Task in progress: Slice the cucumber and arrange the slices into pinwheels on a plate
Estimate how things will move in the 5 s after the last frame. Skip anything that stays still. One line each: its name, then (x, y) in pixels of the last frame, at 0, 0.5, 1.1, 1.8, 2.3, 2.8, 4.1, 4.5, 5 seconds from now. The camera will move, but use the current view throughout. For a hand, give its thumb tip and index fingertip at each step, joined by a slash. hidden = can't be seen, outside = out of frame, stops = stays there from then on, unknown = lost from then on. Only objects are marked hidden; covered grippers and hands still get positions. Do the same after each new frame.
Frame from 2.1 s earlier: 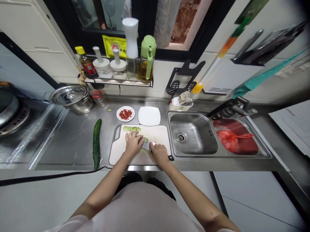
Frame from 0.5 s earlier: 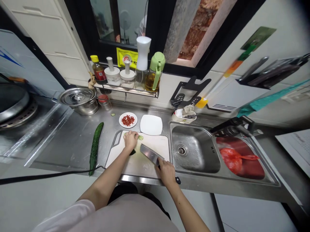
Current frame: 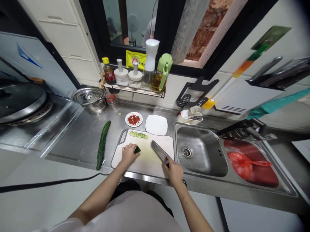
kitchen knife: (165, 159) (162, 159) (162, 159) (164, 158) (163, 159) (148, 163) stops
dark green cucumber end piece: (137, 150) (123, 136) (117, 133) stops
round cucumber slice: (146, 137) (146, 137) (146, 137) (146, 137) (142, 143) (138, 148) stops
left hand: (140, 153)/(137, 147) (125, 138)/(122, 134) (121, 134)/(117, 131) (145, 138)/(145, 135) unknown
right hand: (166, 163)/(167, 158) (164, 164)/(165, 159) (162, 163)/(164, 159) (165, 162)/(165, 161) (164, 163)/(164, 162) (152, 166)/(152, 167) (150, 166)/(149, 165) (151, 168)/(150, 167) (150, 166)/(149, 166)

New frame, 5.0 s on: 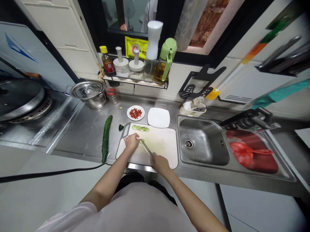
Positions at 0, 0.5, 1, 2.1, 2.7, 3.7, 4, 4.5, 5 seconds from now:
kitchen knife: (151, 154) (152, 155) (159, 158) (165, 154) (166, 154) (163, 155) (154, 156) (149, 153) (149, 153)
round cucumber slice: (142, 141) (142, 141) (142, 141) (132, 133) hidden (131, 133) stops
round cucumber slice: (147, 130) (147, 130) (147, 130) (147, 130) (147, 130) (145, 140) (140, 142) stops
left hand: (139, 139)/(139, 138) (139, 139)/(139, 137) (141, 140)/(140, 139) (129, 133)/(131, 131) (143, 130)/(143, 128) (144, 139)/(144, 137) (136, 139)/(139, 137) stops
right hand: (155, 158)/(153, 158) (157, 160)/(155, 159) (163, 162)/(161, 161) (167, 157)/(166, 155) (168, 157)/(167, 158) (166, 159)/(165, 160) (158, 161)/(158, 161) (152, 157)/(152, 158) (153, 157)/(152, 157)

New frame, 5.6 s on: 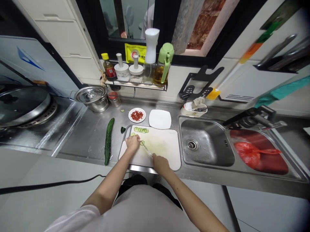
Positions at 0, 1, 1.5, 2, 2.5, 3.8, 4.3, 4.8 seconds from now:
kitchen knife: (151, 155) (151, 155) (153, 157) (152, 156) (151, 155) (154, 158) (162, 160) (163, 158)
round cucumber slice: (142, 143) (142, 143) (142, 143) (142, 143) (142, 143) (143, 143) (143, 144) (133, 136)
left hand: (139, 140)/(139, 140) (139, 141)/(139, 140) (139, 141)/(139, 140) (139, 141)/(139, 139) (139, 141)/(139, 140) (140, 141)/(141, 141) (140, 143)/(141, 143) (131, 137)/(132, 137)
right hand: (156, 160)/(154, 159) (156, 160)/(154, 159) (158, 163)/(156, 161) (157, 162)/(156, 160) (156, 161)/(154, 159) (161, 165)/(159, 164) (165, 165)/(164, 166) unknown

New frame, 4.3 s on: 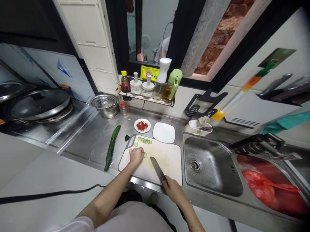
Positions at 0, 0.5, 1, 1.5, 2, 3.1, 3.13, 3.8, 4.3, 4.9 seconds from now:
kitchen knife: (161, 175) (163, 173) (164, 170) (168, 171) hidden (163, 170) (163, 170) (159, 169) stops
round cucumber slice: (144, 155) (136, 145) stops
round cucumber slice: (150, 142) (150, 142) (150, 142) (150, 142) (150, 143) (148, 153) stops
left hand: (141, 153)/(143, 153) (134, 146)/(135, 146) (133, 144)/(133, 143) (149, 142)/(148, 140) (148, 143)/(151, 142) (148, 155)/(146, 151) stops

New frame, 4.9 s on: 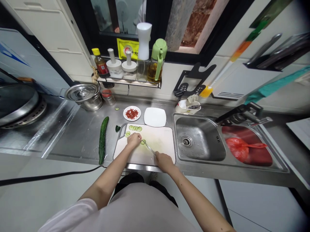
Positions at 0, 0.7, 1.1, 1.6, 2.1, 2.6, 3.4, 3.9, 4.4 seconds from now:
kitchen knife: (153, 151) (153, 153) (153, 152) (153, 152) (153, 151) (153, 153) (166, 154) (165, 149) (164, 149)
round cucumber slice: (143, 142) (143, 142) (143, 142) (144, 142) (144, 141) (144, 142) (145, 143) (138, 140) (127, 134)
left hand: (141, 140)/(140, 139) (141, 140)/(140, 139) (141, 140)/(140, 139) (141, 140)/(141, 139) (141, 140)/(141, 139) (141, 140)/(141, 139) (142, 141)/(143, 140) (136, 140)/(138, 140) (124, 136)/(126, 134)
right hand: (158, 157)/(157, 157) (159, 158)/(158, 158) (159, 158)/(158, 157) (159, 158)/(157, 157) (160, 158)/(158, 158) (159, 158)/(157, 157) (169, 159)/(169, 160) (166, 153)/(167, 155) (165, 151)/(166, 154)

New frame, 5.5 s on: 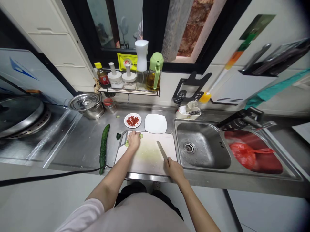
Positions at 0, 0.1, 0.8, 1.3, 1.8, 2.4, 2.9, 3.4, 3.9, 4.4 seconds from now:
kitchen knife: (165, 157) (165, 157) (165, 157) (154, 160) (153, 158) stops
round cucumber slice: (141, 136) (141, 136) (144, 146) stops
left hand: (140, 136)/(141, 134) (139, 136)/(141, 135) (142, 146)/(142, 145) stops
right hand: (167, 160)/(167, 162) (167, 160)/(167, 162) (166, 160)/(167, 162) (157, 164)/(157, 165) (155, 162)/(156, 163) (155, 163)/(155, 163) (156, 164)/(154, 163) (159, 169)/(157, 168) (157, 165)/(156, 165) (156, 164)/(154, 163)

